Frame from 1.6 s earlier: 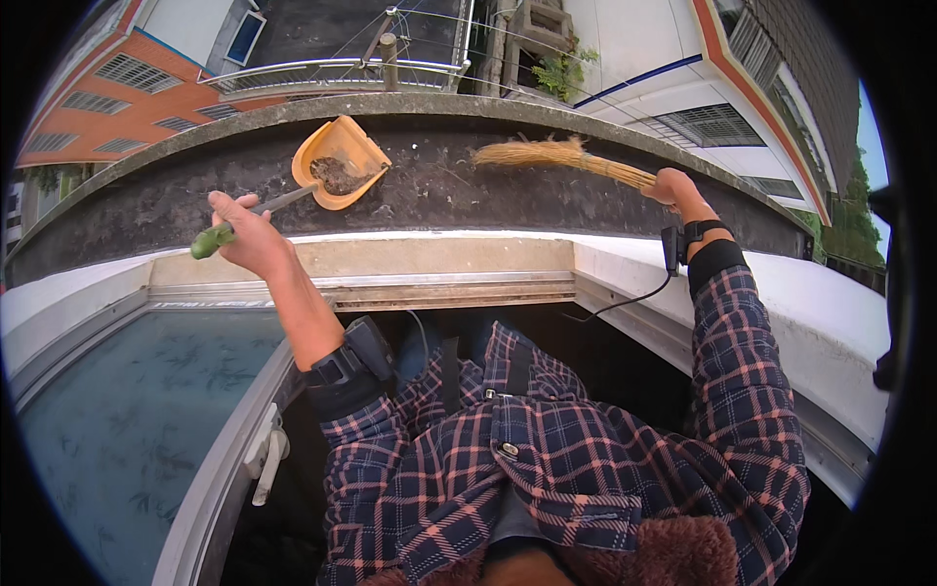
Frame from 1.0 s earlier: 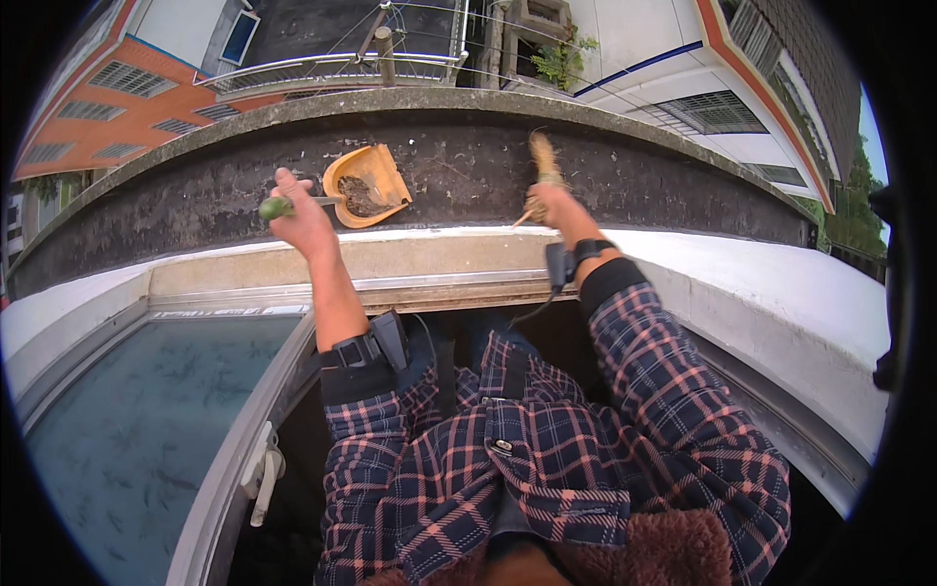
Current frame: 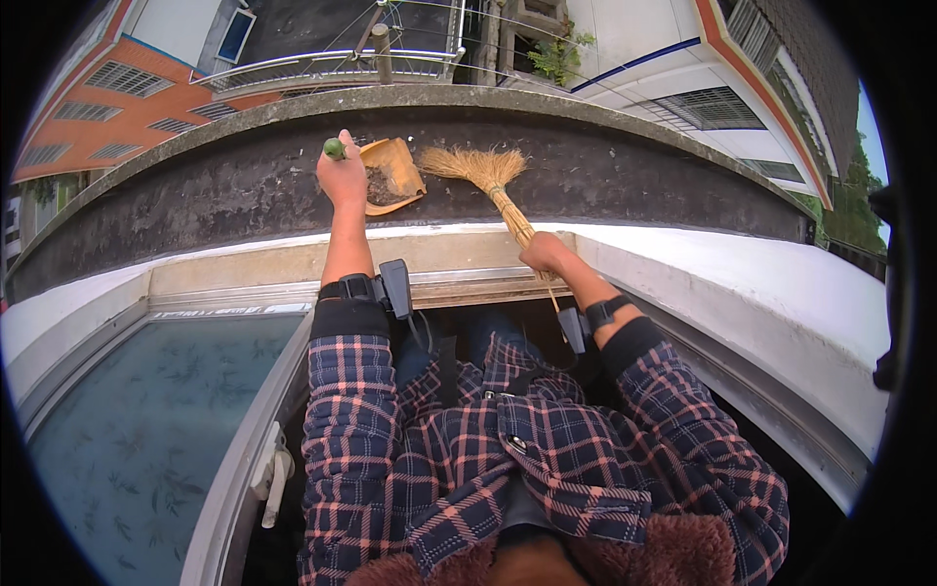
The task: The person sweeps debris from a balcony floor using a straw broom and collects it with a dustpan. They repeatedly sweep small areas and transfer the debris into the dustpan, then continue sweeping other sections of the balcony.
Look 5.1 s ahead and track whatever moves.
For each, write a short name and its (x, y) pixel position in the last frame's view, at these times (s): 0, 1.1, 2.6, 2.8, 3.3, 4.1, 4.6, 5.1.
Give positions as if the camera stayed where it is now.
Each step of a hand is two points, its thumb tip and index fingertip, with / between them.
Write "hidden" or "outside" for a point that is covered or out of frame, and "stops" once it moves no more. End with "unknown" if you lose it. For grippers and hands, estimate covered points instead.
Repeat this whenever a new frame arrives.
orange long-handled dustpan: (389, 177) (373, 181) (339, 196) (342, 183) (341, 188) (365, 171) (365, 178) (335, 195)
straw broom: (496, 192) (474, 188) (421, 205) (491, 185) (438, 202) (610, 188) (471, 197) (417, 212)
left hand: (346, 130)/(353, 148) (325, 140)/(333, 154) (286, 146)/(294, 160) (268, 154)/(279, 166) (271, 156)/(284, 165) (244, 167)/(255, 170) (249, 161)/(261, 165) (268, 167)/(281, 173)
right hand: (527, 254)/(535, 256) (528, 264)/(534, 269) (484, 276)/(495, 281) (520, 260)/(532, 263) (500, 269)/(508, 276) (569, 187)/(562, 192) (419, 256)/(428, 261) (457, 274)/(470, 275)

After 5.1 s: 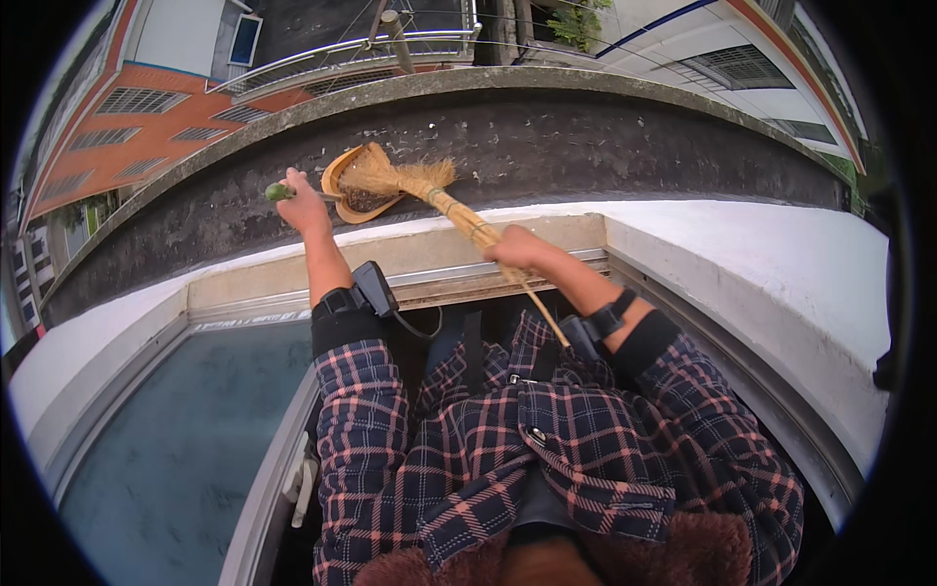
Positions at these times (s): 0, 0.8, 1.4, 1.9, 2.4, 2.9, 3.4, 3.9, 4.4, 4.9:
orange long-handled dustpan: (357, 190) (340, 164) (283, 120) (317, 130) (349, 132) (398, 153) (435, 157) (430, 149) (421, 149) (414, 152)
straw broom: (439, 199) (487, 188) (368, 184) (499, 174) (489, 173) (557, 179) (602, 171) (541, 162) (507, 174) (517, 167)
left hand: (287, 172)/(301, 176) (164, 325)/(202, 287) (125, 376)/(154, 325) (131, 330)/(173, 291) (128, 295)/(171, 267) (206, 217)/(238, 215) (327, 147)/(349, 163) (354, 118)/(373, 135) (365, 122)/(375, 138) (365, 125)/(374, 143)
right hand: (484, 258)/(498, 258) (510, 238)/(519, 242) (393, 189)/(390, 199) (523, 200)/(517, 209) (534, 177)/(525, 185) (605, 209)/(590, 212) (572, 179)/(571, 181) (545, 225)/(553, 227) (500, 229)/(505, 233) (504, 238)/(514, 241)

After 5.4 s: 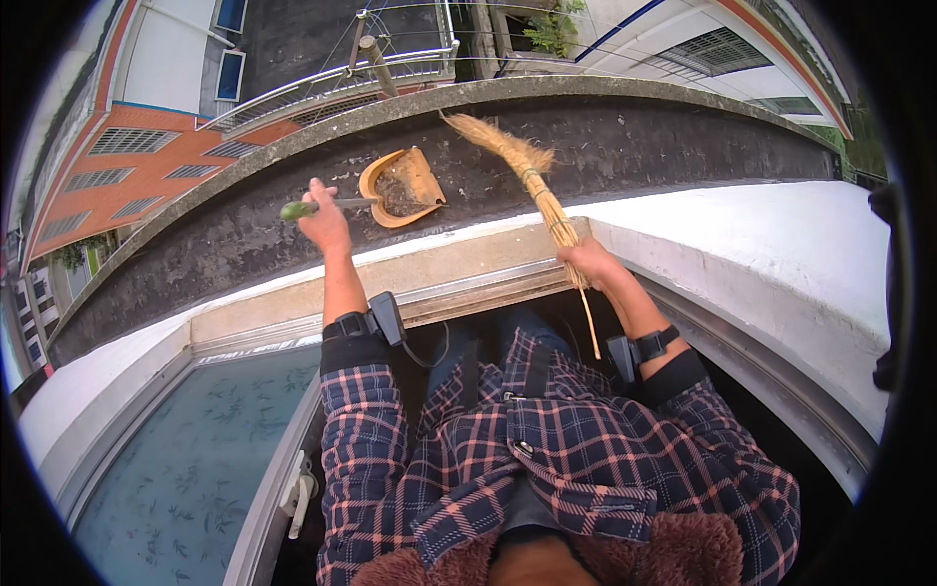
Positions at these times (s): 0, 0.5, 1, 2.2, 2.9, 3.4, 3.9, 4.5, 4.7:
orange long-handled dustpan: (400, 189) (375, 206) (373, 205) (412, 172) (410, 166) (407, 176) (408, 176) (394, 181) (392, 188)
straw broom: (533, 180) (452, 209) (438, 211) (663, 151) (599, 165) (596, 162) (616, 122) (516, 173) (524, 172)
left hand: (313, 181)/(331, 192) (305, 191)/(319, 205) (297, 200)/(313, 209) (295, 194)/(314, 198) (288, 198)/(309, 203) (300, 196)/(319, 201) (295, 198)/(315, 203) (304, 191)/(323, 198) (310, 193)/(326, 200)
right hand: (557, 253)/(562, 259) (495, 273)/(507, 272) (481, 272)/(493, 267) (622, 139)/(616, 149) (555, 195)/(556, 198) (559, 182)/(562, 183) (574, 144)/(573, 150) (507, 272)/(511, 278) (522, 277)/(524, 282)

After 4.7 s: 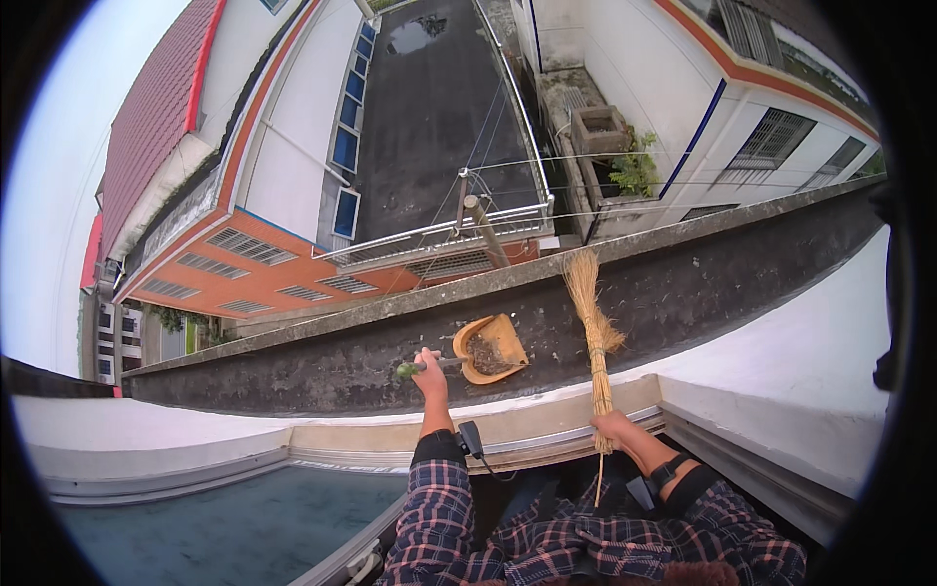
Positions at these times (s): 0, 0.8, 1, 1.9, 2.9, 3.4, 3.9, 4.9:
orange long-handled dustpan: (489, 350) (464, 372) (473, 362) (372, 382) (372, 355) (408, 347) (425, 348) (440, 367)
straw broom: (594, 334) (606, 355) (604, 357) (523, 370) (507, 364) (536, 366) (527, 373) (595, 364)
left hand: (424, 349)/(437, 355) (354, 418)/(373, 410) (361, 410)/(378, 407) (304, 437)/(333, 431) (287, 456)/(303, 444) (296, 447)/(310, 437) (302, 436)/(317, 428) (317, 423)/(321, 423)
right hand: (591, 422)/(593, 427) (638, 405)/(639, 410) (631, 406)/(632, 410) (576, 403)/(581, 404) (547, 391)/(549, 396) (572, 375)/(574, 380) (572, 394)/(572, 400) (632, 391)/(637, 395)

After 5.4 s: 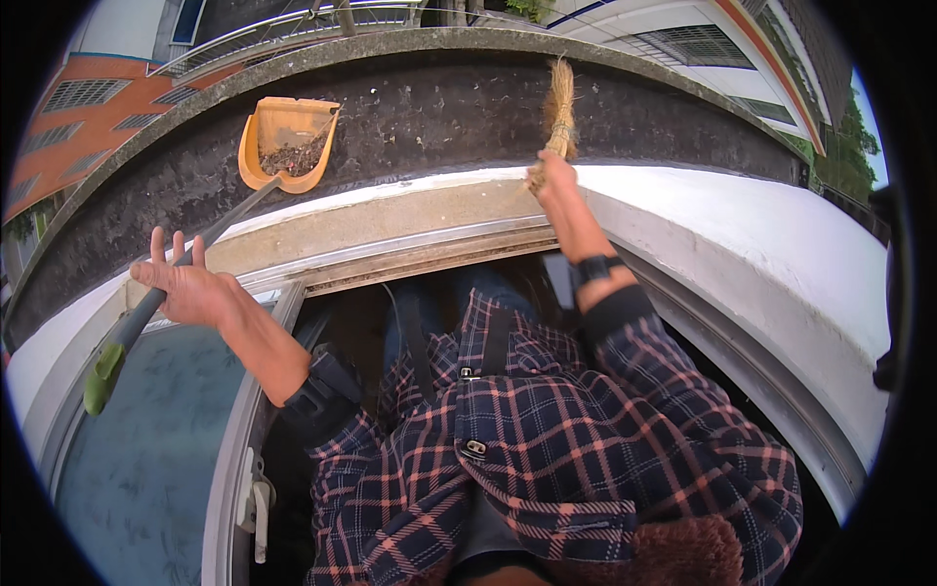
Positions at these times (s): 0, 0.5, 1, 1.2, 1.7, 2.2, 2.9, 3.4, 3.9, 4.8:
orange long-handled dustpan: (288, 146) (309, 128) (319, 114) (328, 123) (324, 148) (282, 215) (249, 204) (291, 285) stops
straw broom: (561, 136) (459, 124) (442, 124) (455, 121) (476, 134) (534, 186) (486, 157) (464, 228) (396, 294) (397, 338)
left hand: (130, 264)/(147, 263) (128, 254)/(140, 262) (127, 251)/(141, 256) (130, 248)/(140, 252) (135, 240)/(144, 240) (176, 207)/(193, 191) (223, 138)/(222, 145) (320, 251)/(306, 241) (327, 354)/(324, 349) (317, 353)/(320, 351)
right hand: (538, 151)/(538, 158) (405, 124)/(405, 130) (378, 135)/(375, 141) (380, 130)/(378, 138) (431, 150)/(429, 154) (566, 335)/(566, 323) (547, 355)/(550, 336) (558, 394)/(556, 372) (594, 429)/(589, 409) (604, 502)/(602, 473)

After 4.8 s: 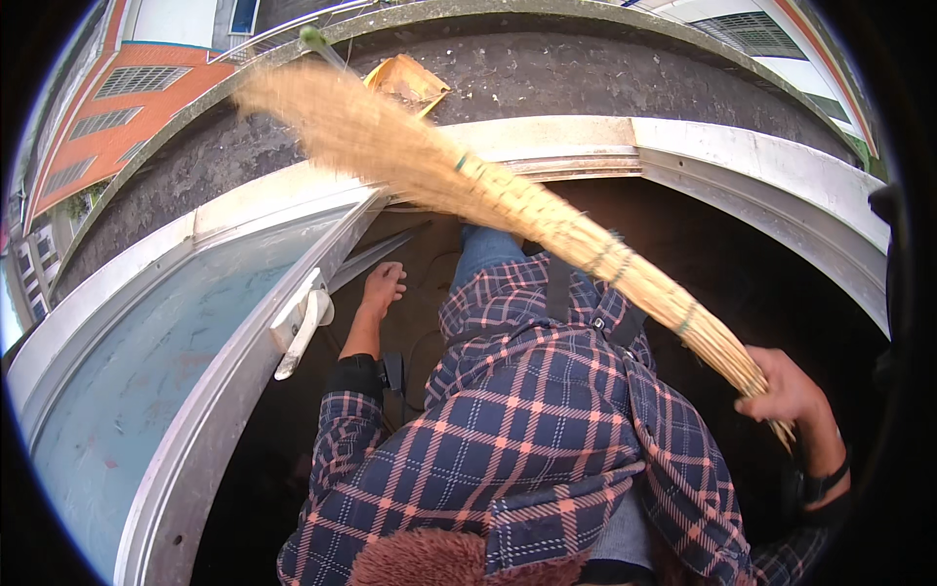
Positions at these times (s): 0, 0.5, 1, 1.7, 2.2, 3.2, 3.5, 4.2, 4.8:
straw broom: (512, 201) (565, 204) (700, 221) (694, 292) (695, 184) (678, 46) (701, 80) (778, 170) (780, 171)
left hand: (399, 265)/(401, 267) (398, 264)/(401, 266) (396, 262)/(398, 265) (452, 239)/(447, 238) (571, 195)/(573, 131) (646, 77)/(623, 26) (656, 113)/(650, 54) (474, 218)/(475, 198) (470, 215)/(473, 196)
right hand: (743, 408)/(736, 375) (763, 416)/(768, 390) (808, 427)/(814, 409) (780, 460)/(803, 431) (796, 355)/(828, 307) (567, 69)/(569, 42) (608, 80)/(622, 39) (705, 120)/(731, 95) (708, 126)/(729, 102)

